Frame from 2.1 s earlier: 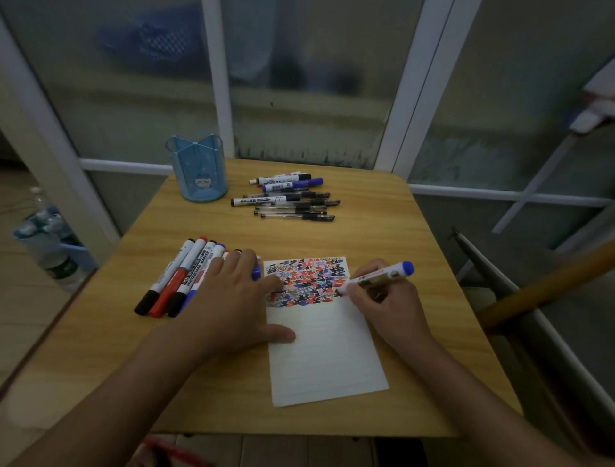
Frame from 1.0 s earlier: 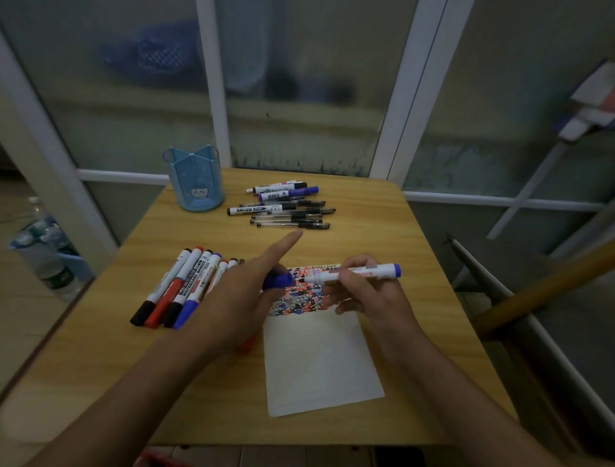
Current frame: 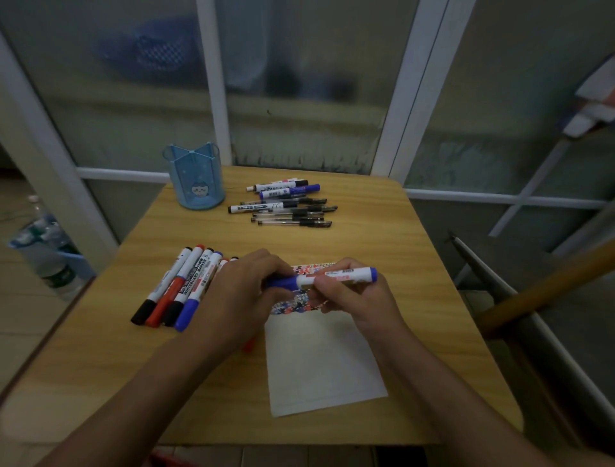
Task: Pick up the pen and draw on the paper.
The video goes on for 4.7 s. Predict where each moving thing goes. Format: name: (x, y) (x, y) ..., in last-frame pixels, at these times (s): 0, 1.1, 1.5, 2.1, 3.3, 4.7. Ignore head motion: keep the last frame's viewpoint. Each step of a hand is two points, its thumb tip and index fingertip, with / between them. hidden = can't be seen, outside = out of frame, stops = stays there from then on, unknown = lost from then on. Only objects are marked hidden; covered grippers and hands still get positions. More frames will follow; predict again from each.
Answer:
white marker with blue cap: (322, 279) (207, 266) outside (40, 330) hidden hidden
clear gel pen with black grip: (295, 223) (295, 223) (295, 223) (295, 223) (292, 223) (330, 265)
left hand: (288, 291)/(295, 274) (202, 283)/(202, 286) outside (29, 328)/outside (277, 294)/(282, 268) (311, 280)/(327, 257)
right hand: (318, 279)/(321, 281) (254, 272)/(251, 267) (173, 279)/(163, 264) (174, 280)/(153, 278) (313, 221)/(308, 210) (320, 278)/(304, 280)

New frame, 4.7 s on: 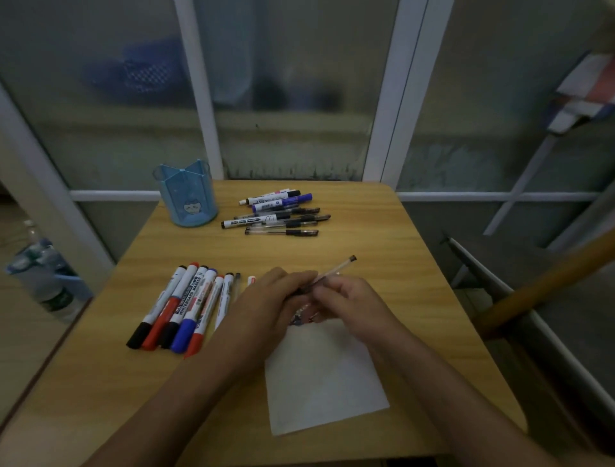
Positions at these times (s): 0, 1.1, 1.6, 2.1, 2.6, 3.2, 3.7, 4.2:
clear gel pen with black grip: (324, 276) (375, 293) (373, 291) (370, 295) (372, 292) (371, 295) (380, 288) (384, 285)
left hand: (306, 293)/(320, 269) (298, 352)/(290, 288) (300, 351)/(290, 288) (300, 349)/(291, 290) (300, 351)/(291, 291) (302, 351)/(290, 291) (300, 351)/(291, 291) (270, 303)/(303, 242)
right hand: (314, 290)/(299, 293) (344, 299)/(339, 299) (341, 306)/(338, 305) (339, 311)/(335, 308) (340, 308)/(337, 306) (339, 309)/(336, 307) (344, 300)/(340, 297) (344, 295)/(341, 285)

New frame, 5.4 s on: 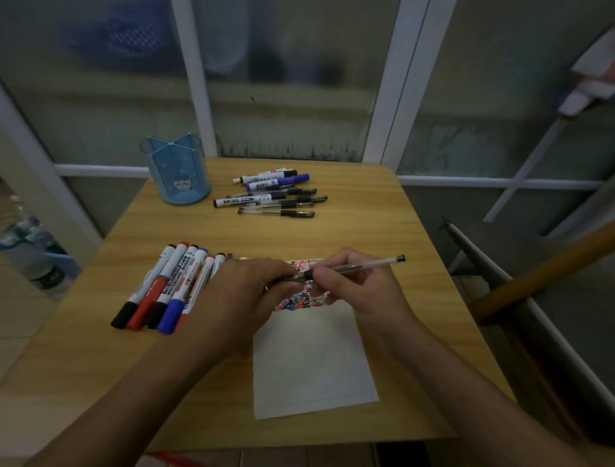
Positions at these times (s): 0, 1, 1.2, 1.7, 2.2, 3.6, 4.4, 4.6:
clear gel pen with black grip: (348, 269) (225, 258) (200, 265) (208, 291) (219, 268) stops
clear gel pen with black grip: (277, 213) (277, 213) (277, 213) (277, 213) (277, 213) (276, 212) (325, 272) (322, 275)
left hand: (301, 279)/(302, 274) (257, 275)/(255, 212) (232, 272)/(243, 239) (241, 268)/(248, 249) (255, 285)/(257, 259) (262, 275)/(270, 247) (297, 279)/(310, 279) (298, 280)/(307, 289)
right hand: (316, 272)/(315, 273) (286, 265)/(286, 279) (290, 277)/(287, 290) (296, 274)/(292, 285) (302, 273)/(298, 283) (288, 218)/(285, 213) (310, 256)/(301, 280) (308, 264)/(297, 293)

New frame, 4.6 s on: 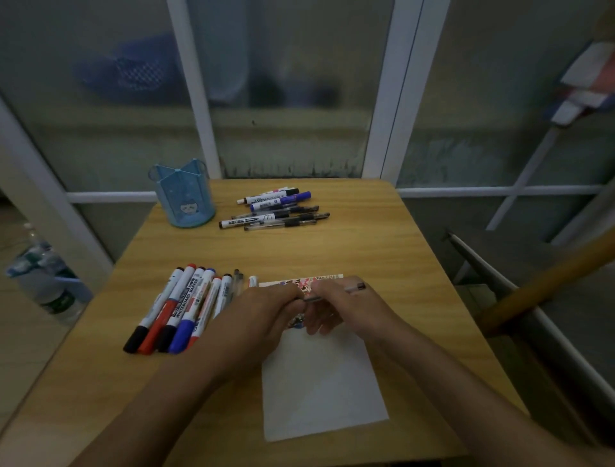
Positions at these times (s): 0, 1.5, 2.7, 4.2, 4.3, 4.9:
clear gel pen with black grip: (327, 294) (375, 295) (371, 299) (386, 282) (379, 285) (344, 287)
left hand: (303, 299)/(312, 308) (301, 347)/(292, 288) (303, 347)/(292, 290) (263, 304)/(298, 266) (269, 305)/(304, 252) (292, 303)/(301, 258)
right hand: (312, 282)/(303, 312) (349, 310)/(346, 308) (346, 315)/(343, 312) (353, 289)/(350, 278) (345, 290)/(340, 281) (322, 287)/(321, 284)

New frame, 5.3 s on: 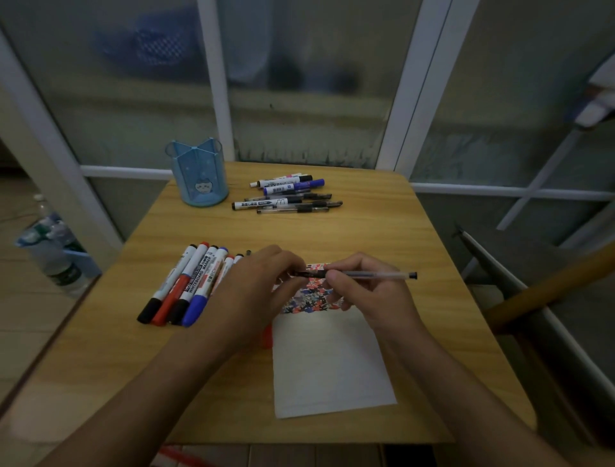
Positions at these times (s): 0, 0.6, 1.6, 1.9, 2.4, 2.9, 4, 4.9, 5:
clear gel pen with black grip: (357, 274) (344, 277) (196, 271) (210, 240) stops
clear gel pen with black grip: (293, 210) (293, 210) (293, 210) (293, 210) (293, 210) (293, 210) (292, 217) (305, 215) (315, 235)
left hand: (305, 279)/(310, 264) (298, 289)/(299, 288) (212, 274)/(213, 255) (242, 281)/(237, 253) (270, 307)/(267, 257) (275, 302)/(271, 256) (274, 280)/(274, 243) (272, 274)/(274, 240) (285, 276)/(287, 238)
right hand: (330, 274)/(328, 272) (316, 281)/(314, 285) (309, 270)/(308, 283) (297, 287)/(298, 288) (297, 298)/(299, 290) (309, 272)/(306, 263) (305, 213)/(304, 209) (315, 227)/(312, 222) (319, 249)/(317, 244)

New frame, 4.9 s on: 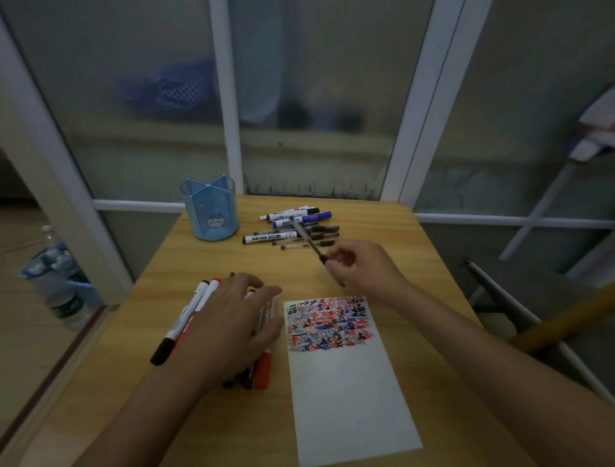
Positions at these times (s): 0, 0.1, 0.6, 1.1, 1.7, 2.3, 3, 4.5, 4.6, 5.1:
clear gel pen with black grip: (317, 251) (330, 273) (371, 325) (391, 332) (415, 316) (411, 318) (412, 318) (414, 319) (413, 320) (418, 314)
left hand: (287, 312)/(288, 277) (301, 315)/(301, 276) (336, 334)/(347, 327) (349, 342)/(364, 326) (331, 382)/(320, 312) (332, 383)/(320, 311) (331, 382)/(320, 313) (332, 382)/(321, 313) (332, 382)/(321, 313) (313, 322)/(322, 282)
right hand: (327, 263)/(324, 257) (332, 286)/(330, 281) (347, 305)/(339, 325) (363, 314)/(360, 351) (381, 327)/(376, 325) (379, 333)/(375, 332) (380, 334)/(376, 333) (380, 334)/(377, 335) (380, 336)/(376, 335) (380, 319)/(375, 312)

